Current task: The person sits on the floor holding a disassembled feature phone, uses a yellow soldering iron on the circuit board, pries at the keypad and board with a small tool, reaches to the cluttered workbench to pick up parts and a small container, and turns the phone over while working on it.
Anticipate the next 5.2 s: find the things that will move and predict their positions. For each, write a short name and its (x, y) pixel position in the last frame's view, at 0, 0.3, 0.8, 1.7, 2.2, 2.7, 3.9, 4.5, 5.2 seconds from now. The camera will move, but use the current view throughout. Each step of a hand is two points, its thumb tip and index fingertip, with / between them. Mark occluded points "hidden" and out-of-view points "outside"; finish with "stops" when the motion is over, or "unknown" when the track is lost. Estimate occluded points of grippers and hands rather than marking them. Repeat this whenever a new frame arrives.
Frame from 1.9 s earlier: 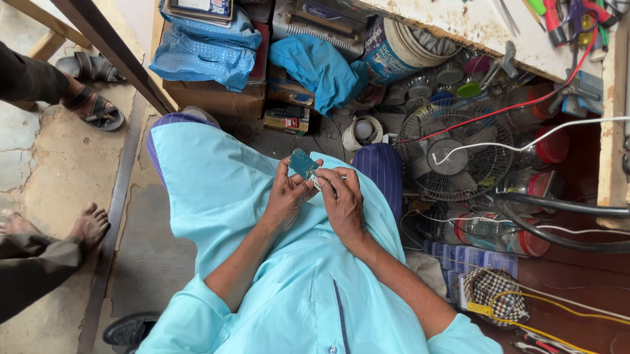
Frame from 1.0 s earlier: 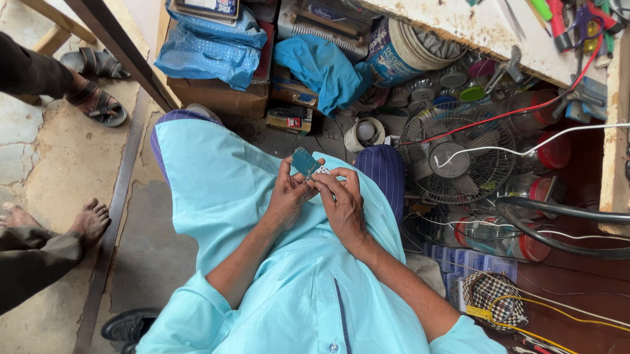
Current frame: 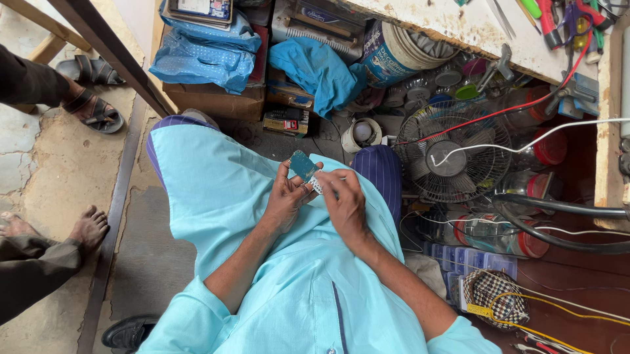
thin black scraping blade: (333, 190) (349, 168) (353, 166) (331, 185) (330, 190) stops
left hand: (310, 184)/(301, 160) (306, 187)/(302, 158) (313, 190)/(304, 149) (291, 164)/(297, 161) (289, 168)/(295, 165) stops
right hand: (320, 184)/(318, 174) (346, 168)/(352, 156) (354, 172)/(356, 158) (322, 183)/(324, 174) (317, 184)/(316, 177) stops

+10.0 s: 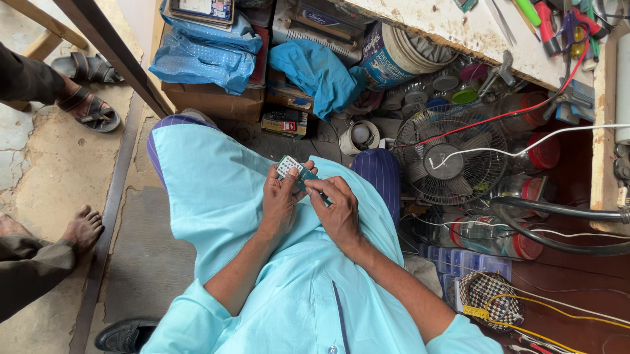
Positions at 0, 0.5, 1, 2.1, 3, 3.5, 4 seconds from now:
teal phone circuit board with white keypad: (297, 174) (298, 174) (299, 175) (300, 170) (291, 156) stops
thin black scraping blade: (322, 196) (321, 199) (330, 173) (346, 164) outside (445, 7) (445, 7)
left hand: (292, 169)/(294, 168) (293, 170)/(294, 168) (290, 168)/(292, 163) (301, 173)/(301, 154) (280, 153)/(272, 148) (287, 156)/(279, 148) (291, 159)/(280, 140)
right hand: (311, 191)/(310, 181) (310, 192)/(309, 183) (329, 178)/(333, 165) (344, 165)/(346, 154) outside/(434, 6) outside outside

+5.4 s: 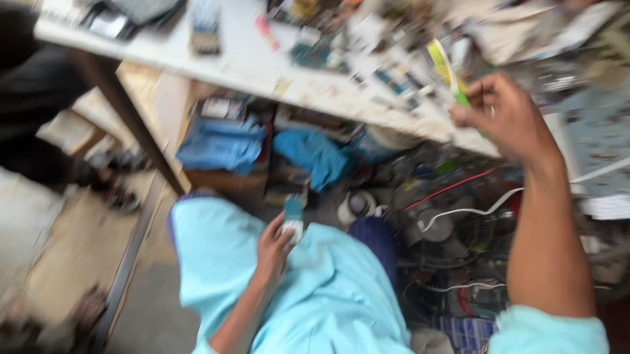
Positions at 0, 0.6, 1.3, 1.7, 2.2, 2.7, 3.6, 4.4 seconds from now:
teal phone circuit board with white keypad: (293, 218) (298, 209) (305, 213) (307, 210) (310, 210) (308, 206) (314, 211) (311, 210)
green and white toothbrush: (455, 84) (318, 230) (364, 212) (344, 221) (336, 227) (344, 224) (360, 200) (399, 178)
left hand: (292, 230)/(287, 211) (300, 226)/(287, 209) (305, 225)/(297, 210) (309, 225)/(300, 207) (311, 227)/(299, 208) (311, 229)/(296, 209) (315, 225)/(308, 198) (314, 223)/(305, 197)
right hand: (455, 112)/(462, 97) (323, 233)/(322, 222) (367, 216)/(371, 208) (346, 229)/(351, 219) (341, 232)/(342, 224) (346, 229)/(346, 219) (365, 210)/(368, 202) (401, 178)/(403, 171)

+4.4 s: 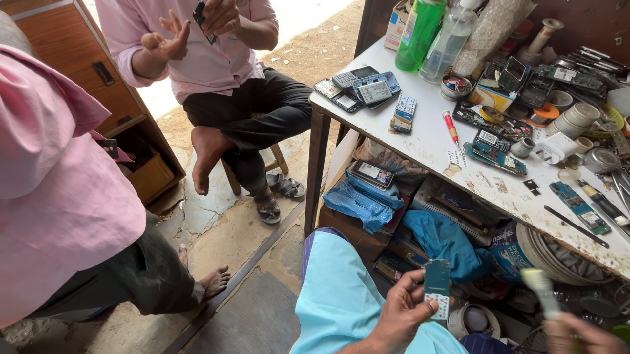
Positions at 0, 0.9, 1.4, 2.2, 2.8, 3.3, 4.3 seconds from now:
teal phone circuit board with white keypad: (436, 289) (412, 309) (400, 304) (399, 306) stops
green and white toothbrush: (551, 310) outside outside outside stops
thin wooden stick: hidden outside outside outside (548, 110) (502, 104) (599, 179)
small round yellow flux tin: (491, 114) (491, 114) (491, 114) (491, 114) (491, 114) (488, 114) (509, 191)
left hand: (435, 304)/(433, 274) (410, 300)/(417, 293) (382, 279)/(403, 289) (376, 277)/(389, 275) (385, 283)/(380, 272) (386, 287)/(391, 281) (389, 290)/(392, 284)
right hand: (555, 312)/(560, 305) outside outside outside (515, 122)/(533, 104) (480, 119)/(503, 104) (564, 190)/(559, 172)

